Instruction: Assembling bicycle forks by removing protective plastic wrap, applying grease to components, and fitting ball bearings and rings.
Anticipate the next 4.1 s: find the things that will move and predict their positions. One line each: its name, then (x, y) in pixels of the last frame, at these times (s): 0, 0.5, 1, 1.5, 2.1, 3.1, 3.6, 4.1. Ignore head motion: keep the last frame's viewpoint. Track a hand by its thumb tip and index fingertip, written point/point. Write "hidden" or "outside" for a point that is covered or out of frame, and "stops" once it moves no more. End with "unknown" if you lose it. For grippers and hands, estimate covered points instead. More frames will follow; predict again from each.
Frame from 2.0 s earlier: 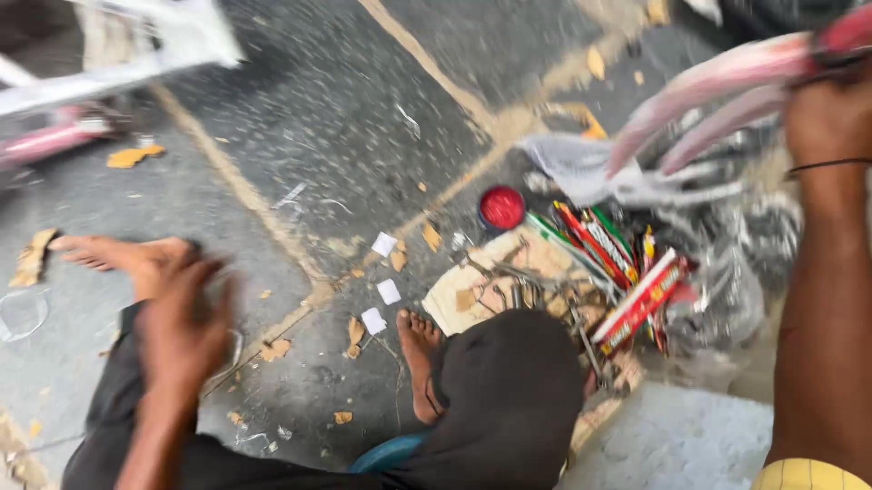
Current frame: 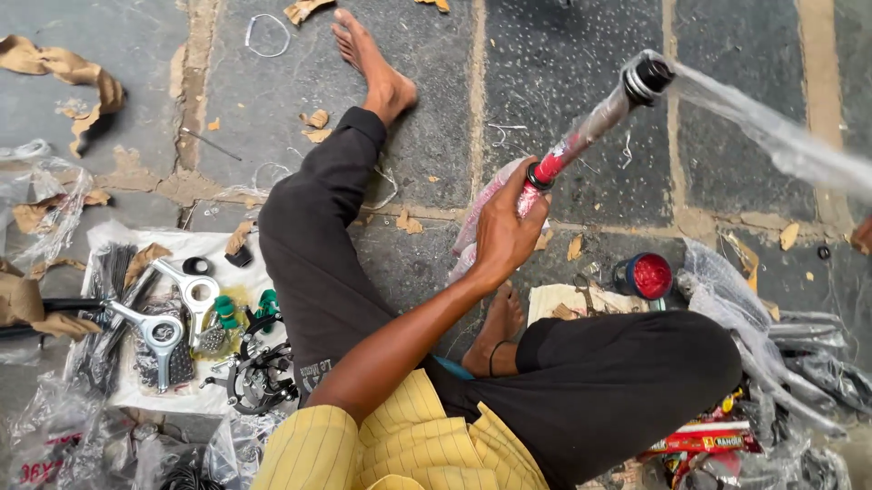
red bicycle fork in bubble wrap: (534, 184) (526, 209) (531, 224) (538, 193) (536, 193) (495, 165) (528, 184) (496, 190)
clear plastic wrap strip: (756, 122) (716, 176) (554, 272) (639, 144) (556, 184) (590, 184) stops
left hand: (551, 204)/(539, 160) (543, 226)/(541, 179) (549, 246)/(547, 207) (552, 228)/(537, 179) (554, 212)/(536, 163) (547, 169)/(526, 161) (579, 200)/(560, 186) (530, 187)/(533, 174)

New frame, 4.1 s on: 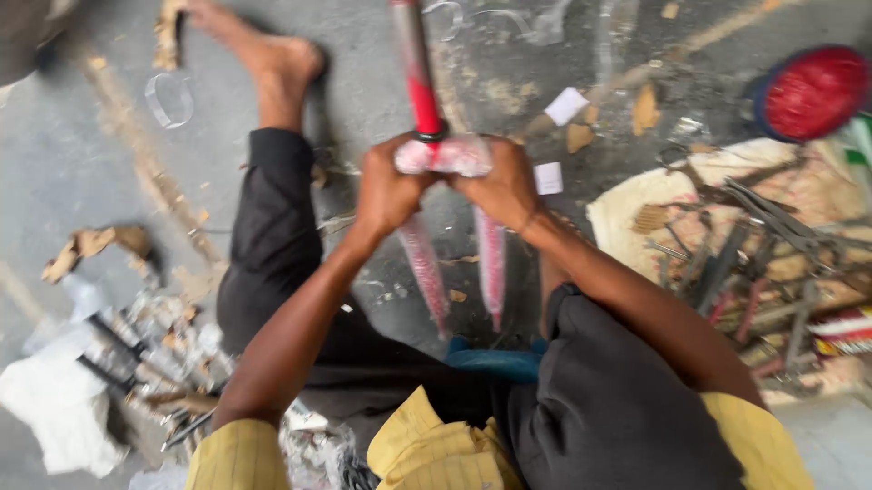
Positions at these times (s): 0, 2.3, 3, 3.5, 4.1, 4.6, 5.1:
red bicycle fork in bubble wrap: (440, 154) (404, 236) stops
grey bicycle fork in bubble wrap: hidden hidden (320, 428) (336, 383) (342, 370) (333, 376) (360, 334)
clear plastic wrap strip: hidden hidden (357, 412) (346, 454) outside (522, 477) (326, 220)
black headset lock nut: hidden hidden (353, 410) (376, 368) (395, 333) (366, 339) (402, 268)
black threaded headset race: hidden hidden hidden hidden (385, 334) (361, 343) (396, 274)
left hand: (432, 171)/(432, 144) (452, 346)/(432, 299) (371, 423)/(343, 403) (393, 370)/(362, 362) (387, 358)/(360, 346) (368, 361)/(337, 349) (393, 326)/(354, 314)

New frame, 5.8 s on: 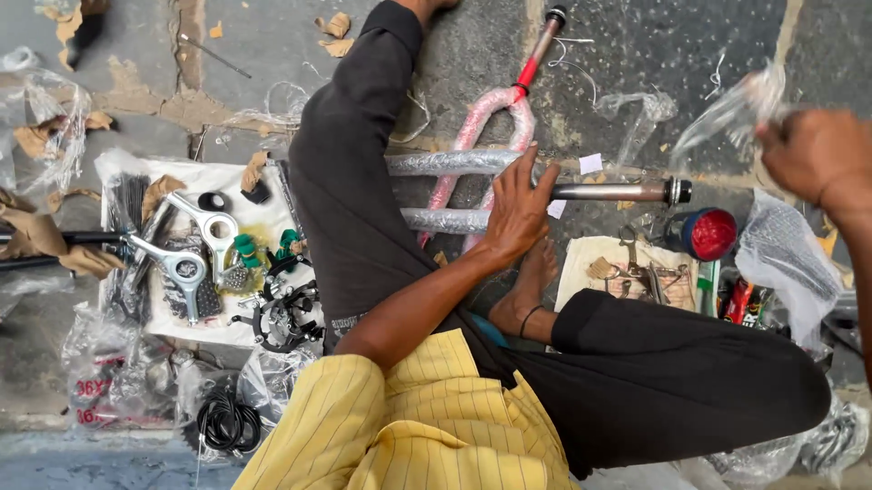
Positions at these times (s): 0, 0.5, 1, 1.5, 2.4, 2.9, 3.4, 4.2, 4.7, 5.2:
grey bicycle fork in bubble wrap: (511, 191) (498, 197) (498, 197) (491, 192) (641, 239) (517, 266) (484, 275) (498, 271) stops
clear plastic wrap strip: (736, 109) (648, 217) hidden hidden hidden hidden hidden hidden hidden hidden
black headset lock nut: (684, 191) (653, 194) (626, 197) (615, 193) (655, 249) (692, 303) (669, 304) (641, 305) (625, 305) (618, 302)
thin metal washer ring: hidden hidden hidden hidden hidden hidden hidden (599, 304) (607, 304) (579, 300)
black threaded headset race: (672, 191) (645, 194) (620, 197) (612, 192) (655, 248) (695, 301) (695, 301) (695, 301) (709, 303) (662, 299)
left hand: (534, 210)/(555, 164) (617, 215)/(631, 175) outside (490, 228)/(474, 196) (570, 259)/(578, 247) (541, 325)/(533, 275) (539, 313)/(517, 288) (538, 313)/(512, 285) (548, 311)/(526, 281) (576, 320)/(570, 285)
right hand: (764, 128)/(776, 135) (682, 173)/(624, 206) (749, 183)/(733, 177) (692, 179)/(705, 179) (776, 286)/(730, 297) (615, 281)/(583, 292) (575, 275)/(561, 304) (587, 304)/(574, 298) (582, 292)/(565, 288) (581, 298)/(569, 288)

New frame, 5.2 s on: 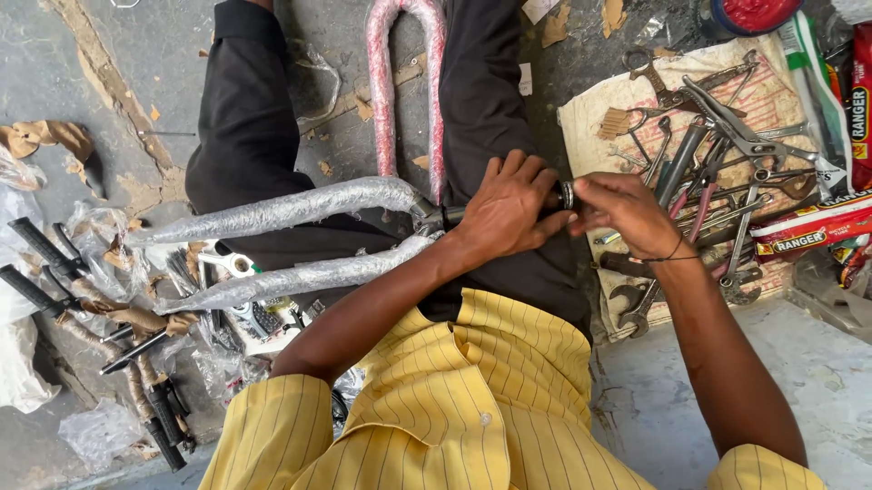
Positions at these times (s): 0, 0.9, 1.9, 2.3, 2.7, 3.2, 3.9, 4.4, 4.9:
grey bicycle fork in bubble wrap: (402, 225) (401, 222) (405, 223) (413, 206) (419, 201) (410, 208) (410, 205) (409, 210) (404, 209)
black headset lock nut: (575, 195) (580, 192) (585, 173) (642, 152) (626, 141) stops
thin metal washer ring: (568, 195) (571, 193) (580, 168) (592, 157) (604, 147) stops
black threaded headset race: (563, 195) (564, 195) hidden hidden (578, 178) (570, 182) (572, 175) (570, 183) (564, 184)
left hand: (570, 221)/(555, 179) (558, 224)/(557, 170) (556, 217)/(570, 153) (576, 207)/(579, 162) (556, 194)/(554, 169) (552, 205)/(550, 175) stops
right hand: (587, 185)/(575, 176) (584, 187)/(568, 181) (597, 143)/(580, 150) (627, 140)/(626, 140) (603, 156)/(608, 149) (577, 178)/(569, 161) (577, 179)/(567, 164) (586, 168)/(573, 158) (618, 124)/(630, 102)

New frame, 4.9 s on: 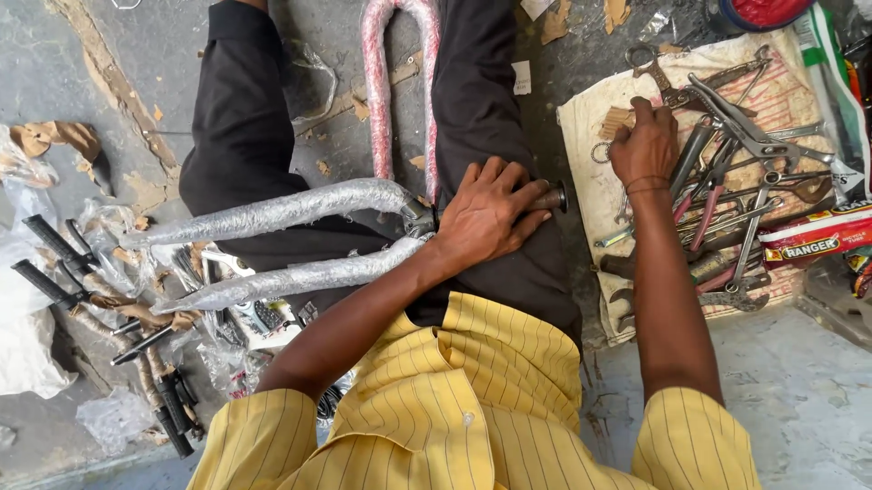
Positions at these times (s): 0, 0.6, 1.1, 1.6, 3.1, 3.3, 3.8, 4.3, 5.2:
grey bicycle fork in bubble wrap: (398, 223) (401, 224) (403, 225) (406, 225) (406, 228) (402, 230) (392, 230) (404, 233) (393, 242)
black threaded headset race: (561, 197) (568, 201) (570, 200) (574, 200) (602, 192) hidden hidden hidden (627, 188)
silver ball bearing ring: hidden hidden hidden hidden (627, 187) (619, 191) (594, 202) (541, 222) hidden
left hand: (546, 214)/(547, 183) (547, 221)/(548, 189) (548, 221)/(547, 191) (548, 220)/(545, 189) (546, 221)/(544, 191) (542, 226)/(542, 192) (472, 223)/(467, 198) (509, 240)/(508, 212) (522, 251)/(505, 221)
right hand: (624, 128)/(636, 105) (591, 154)/(583, 163) (584, 195)/(572, 174) (587, 191)/(575, 171) (620, 185)/(627, 172) (603, 171)/(609, 149) (595, 208)/(597, 179) (582, 210)/(583, 175) (642, 183)/(636, 187)

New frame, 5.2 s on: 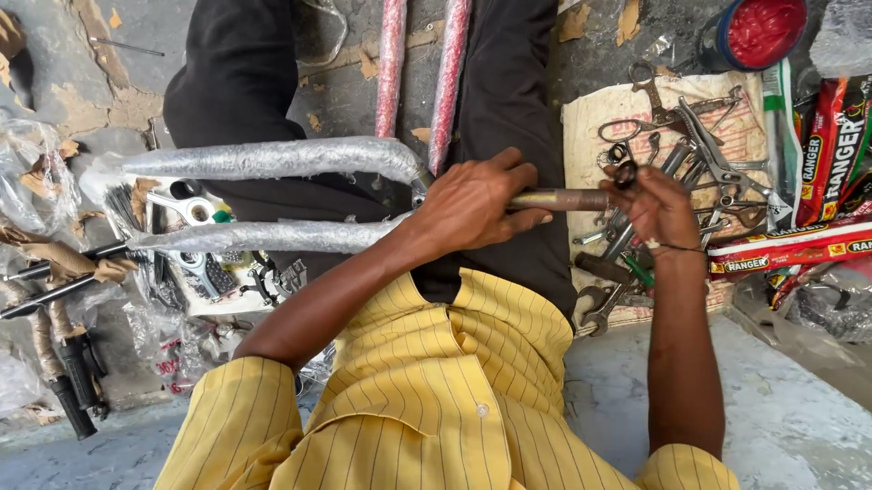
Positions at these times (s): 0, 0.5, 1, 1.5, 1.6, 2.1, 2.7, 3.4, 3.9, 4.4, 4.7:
red bicycle fork in bubble wrap: (422, 54) (422, 54) (422, 54) (422, 54) (422, 54) (422, 54) (422, 54) outside outside hidden (320, 96)
grey bicycle fork in bubble wrap: (402, 195) (404, 192) (411, 189) (404, 192) (403, 191) (402, 192) (150, 231) (71, 154) (126, 176) (140, 176) (140, 176)
black threaded headset race: (624, 174) (613, 181) (592, 191) (590, 192) (588, 191) (584, 194) (435, 143) (122, 13) hidden hidden hidden
left hand: (541, 218)/(524, 187) (527, 214)/(512, 185) (531, 210)/(516, 181) (527, 210)/(513, 183) (526, 209)/(512, 182) (525, 209)/(510, 183) (354, 181)/(339, 149) (139, 64)/(112, 69) (184, 104)/(170, 105) unknown
right hand: (639, 172)/(631, 175) (619, 189)/(610, 165) (587, 212)/(590, 174) (590, 198)/(580, 181) (579, 208)/(581, 178) (609, 166)/(585, 172) (660, 149)/(650, 146) (430, 85)/(444, 71) (431, 32)/(431, 42) (196, 162)/(204, 132) (636, 116)/(613, 99)

